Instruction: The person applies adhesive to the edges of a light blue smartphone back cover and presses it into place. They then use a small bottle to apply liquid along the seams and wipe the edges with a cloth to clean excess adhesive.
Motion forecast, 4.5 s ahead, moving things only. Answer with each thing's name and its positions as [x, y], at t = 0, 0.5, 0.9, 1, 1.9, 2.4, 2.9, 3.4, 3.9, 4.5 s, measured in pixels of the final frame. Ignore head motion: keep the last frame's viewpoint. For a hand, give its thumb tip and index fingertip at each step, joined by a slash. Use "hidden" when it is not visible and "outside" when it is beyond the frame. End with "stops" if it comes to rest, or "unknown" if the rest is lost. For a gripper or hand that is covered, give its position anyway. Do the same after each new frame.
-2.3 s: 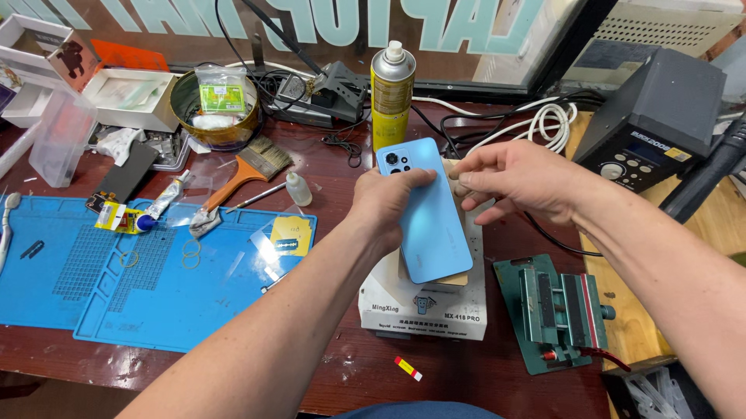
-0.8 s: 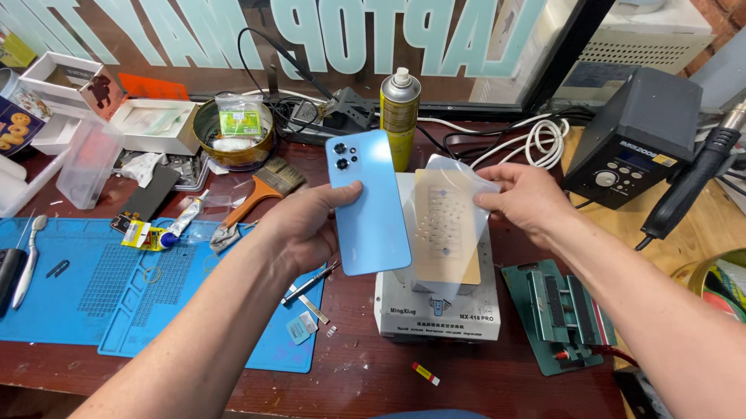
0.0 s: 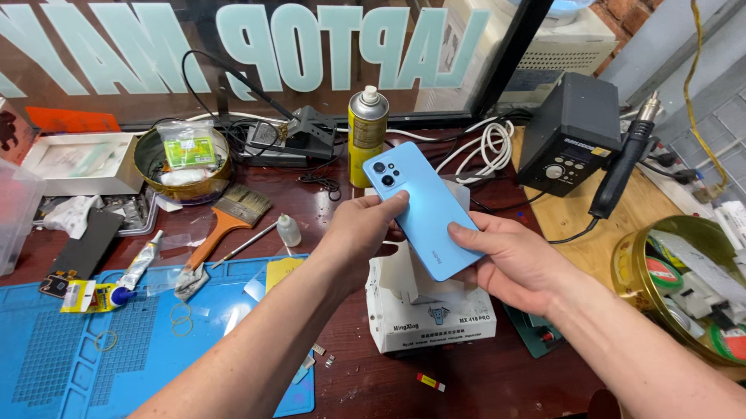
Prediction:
light blue smartphone: [424, 211] [429, 219] [426, 239] [426, 239] [434, 242] [434, 242] [429, 241] [430, 243] [428, 243] [434, 243]
small squeeze bottle with needle tip: [288, 230] [288, 230] [288, 230] [288, 230] [285, 218] [445, 194] [475, 208] [475, 209] [474, 210] [446, 175]
left hand: [406, 193]/[410, 205] [383, 211]/[380, 215] [382, 238]/[376, 244] [382, 239]/[377, 245] [300, 212]/[279, 207] [434, 196]/[392, 185] [400, 239]/[363, 212] [399, 241]/[363, 212] [400, 242]/[364, 212] [403, 177]/[392, 176]
right hand: [455, 223]/[432, 219] [478, 214]/[471, 220] [467, 230]/[469, 222] [467, 231]/[469, 224] [515, 191]/[513, 190] [442, 208]/[441, 184] [476, 216]/[471, 198] [474, 216]/[470, 202] [472, 217]/[470, 203] [464, 174]/[447, 168]

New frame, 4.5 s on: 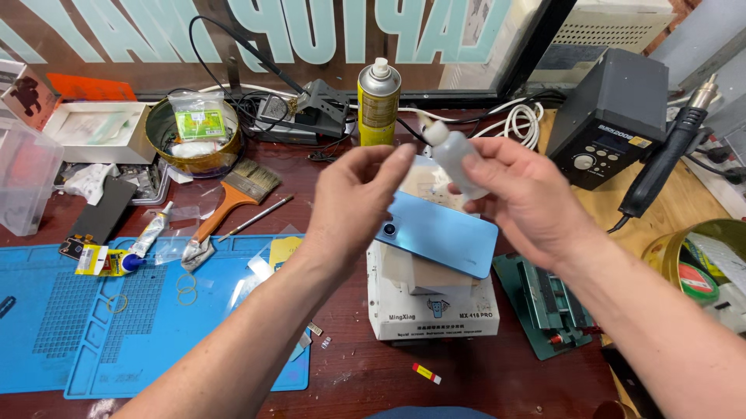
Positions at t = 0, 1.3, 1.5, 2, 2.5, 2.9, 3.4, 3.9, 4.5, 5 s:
light blue smartphone: [435, 234] [433, 230] [442, 222] [435, 173] [445, 198] [448, 202] [451, 205] stops
small squeeze bottle with needle tip: [458, 161] [295, 205] stops
left hand: [405, 160]/[396, 159] [324, 207]/[320, 214] [385, 221]/[380, 233] [452, 179]/[452, 174] [463, 204]/[447, 183] [468, 206]/[440, 182] [469, 207]/[443, 181] [471, 205]/[447, 186] stops
right hand: [471, 160]/[456, 154] [495, 222]/[487, 228] [506, 222]/[497, 231] [500, 218]/[488, 215] [490, 186]/[483, 182] [484, 187]/[479, 183] [486, 194]/[482, 189] [486, 197]/[482, 193] [495, 189]/[488, 186] [487, 198]/[481, 195]

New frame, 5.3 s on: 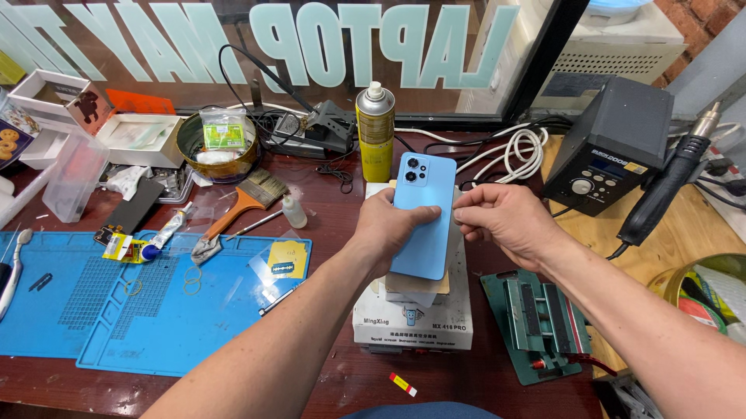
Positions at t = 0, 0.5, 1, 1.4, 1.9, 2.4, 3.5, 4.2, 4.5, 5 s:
right hand: [458, 213]/[455, 211] [458, 216]/[454, 213] [458, 214]/[455, 213] [463, 211]/[458, 210] [457, 211]/[452, 211] [455, 215]/[452, 216] [455, 228]/[452, 227] [454, 239]/[450, 238] [453, 243]/[450, 243] [452, 251]/[449, 250]

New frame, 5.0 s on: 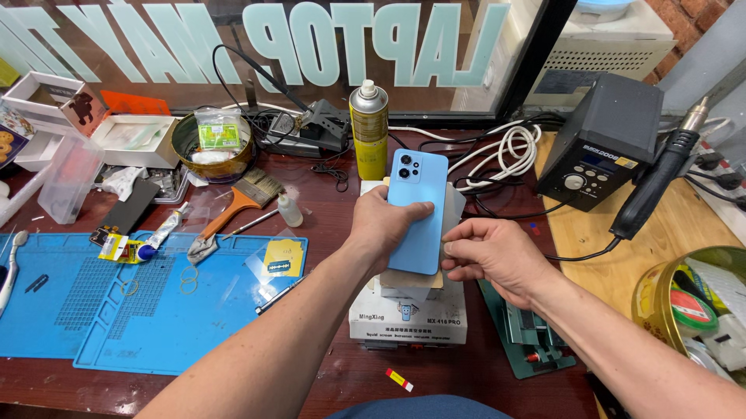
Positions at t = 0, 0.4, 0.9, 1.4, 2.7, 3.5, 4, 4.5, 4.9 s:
light blue smartphone: [416, 212] [415, 210] [414, 191] [375, 181] [404, 174] [406, 173] stops
left hand: [430, 206]/[415, 199] [429, 205]/[415, 198] [428, 185]/[414, 179] [370, 173]/[377, 163] [423, 146]/[353, 115] [424, 145]/[354, 115] [425, 147]/[354, 117] [422, 146]/[353, 117] [432, 144]/[359, 110]
right hand: [448, 246]/[444, 245] [447, 253]/[442, 252] [468, 214]/[456, 221] [481, 170]/[478, 165] [458, 208]/[453, 201] stops

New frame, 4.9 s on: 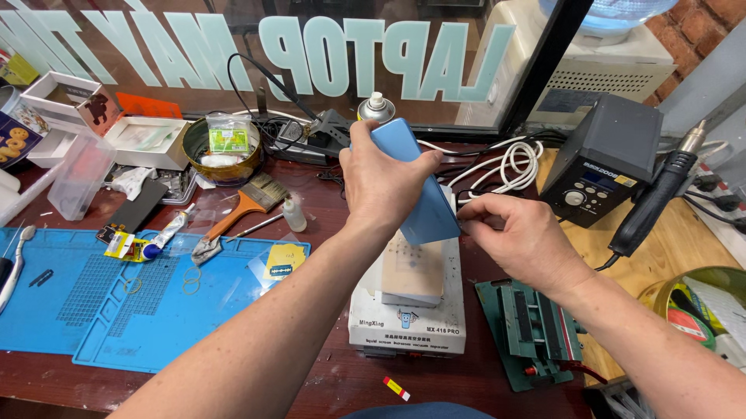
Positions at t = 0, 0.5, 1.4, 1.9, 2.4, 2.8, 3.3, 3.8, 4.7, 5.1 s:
light blue smartphone: [416, 183] [431, 175] stops
left hand: [439, 157]/[369, 122] [464, 180]/[423, 122] [456, 184]/[422, 128] stops
right hand: [465, 225]/[459, 219] [439, 230]/[441, 223] [436, 236]/[438, 234] [440, 232]/[445, 233] [440, 235]/[441, 231] [443, 227]/[445, 228] [438, 236]/[441, 237] stops

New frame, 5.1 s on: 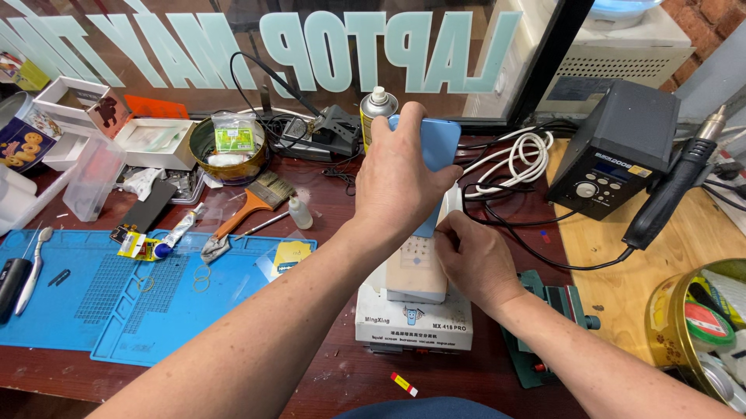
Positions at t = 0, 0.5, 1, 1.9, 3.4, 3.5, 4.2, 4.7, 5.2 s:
light blue smartphone: [431, 170] [403, 179] [398, 190] [290, 209] [206, 206] [209, 206] [228, 213] [232, 211] [190, 218]
small squeeze bottle with needle tip: [300, 213] [300, 213] [300, 213] hidden [245, 206] [254, 206] [292, 219] [299, 217] [307, 193]
left hand: [455, 176]/[420, 124] [411, 147]/[357, 135] [395, 155]/[351, 153] [293, 197]/[300, 189] [211, 205]/[227, 199] [217, 204]/[231, 199] [237, 211]/[249, 203] [243, 210]/[255, 202] [194, 213]/[211, 212]
right hand: [438, 237]/[443, 237] [464, 215]/[458, 206] [462, 211]/[458, 207] [350, 220]/[346, 212] [263, 217]/[272, 200] [273, 217]/[281, 201] [305, 227]/[310, 208] [310, 227]/[315, 208] [312, 187]/[322, 173]

